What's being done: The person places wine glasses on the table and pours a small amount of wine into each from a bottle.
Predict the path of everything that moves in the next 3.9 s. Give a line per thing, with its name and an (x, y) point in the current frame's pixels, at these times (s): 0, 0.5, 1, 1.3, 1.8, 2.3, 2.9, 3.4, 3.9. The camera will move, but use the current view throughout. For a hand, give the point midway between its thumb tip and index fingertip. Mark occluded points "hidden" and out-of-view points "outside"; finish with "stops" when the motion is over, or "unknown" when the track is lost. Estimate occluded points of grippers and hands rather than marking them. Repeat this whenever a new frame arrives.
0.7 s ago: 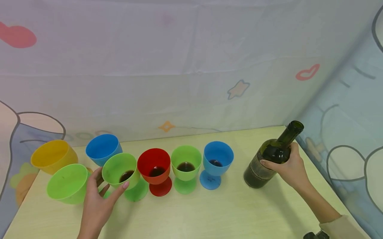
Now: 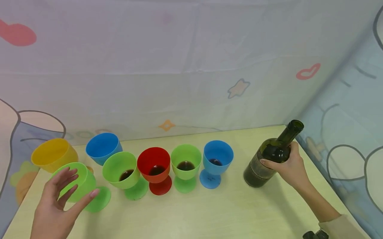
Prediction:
green plastic goblet: (78, 186) (78, 186) (76, 186) (76, 186) (75, 187) (74, 190) (85, 198) (108, 203) (138, 201)
left hand: (89, 174) (66, 177) (73, 175) (72, 175) (72, 176) (73, 178) (87, 184) (107, 187) (142, 186)
right hand: (267, 149) (267, 149) (267, 149) (267, 149) (267, 149) (267, 149) (266, 150) (263, 150) (256, 155)

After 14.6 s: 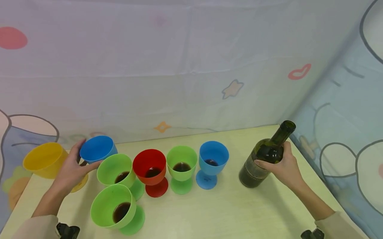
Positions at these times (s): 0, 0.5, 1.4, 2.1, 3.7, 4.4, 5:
blue plastic goblet: (100, 153) (99, 153) (87, 162) (66, 170) hidden (173, 179) (180, 186)
dark green wine bottle: (264, 157) (265, 157) (265, 157) (265, 157) (253, 158) (240, 156) (252, 163)
left hand: (97, 147) (97, 146) (84, 150) (59, 155) unknown
right hand: (261, 150) (260, 149) (260, 150) (260, 149) (245, 152) (238, 155) (235, 162)

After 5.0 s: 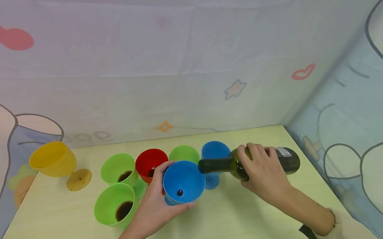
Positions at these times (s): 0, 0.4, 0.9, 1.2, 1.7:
dark green wine bottle: (254, 163) (259, 162) (262, 161) (264, 160) (266, 158)
left hand: (184, 177) (184, 179) (186, 182) stops

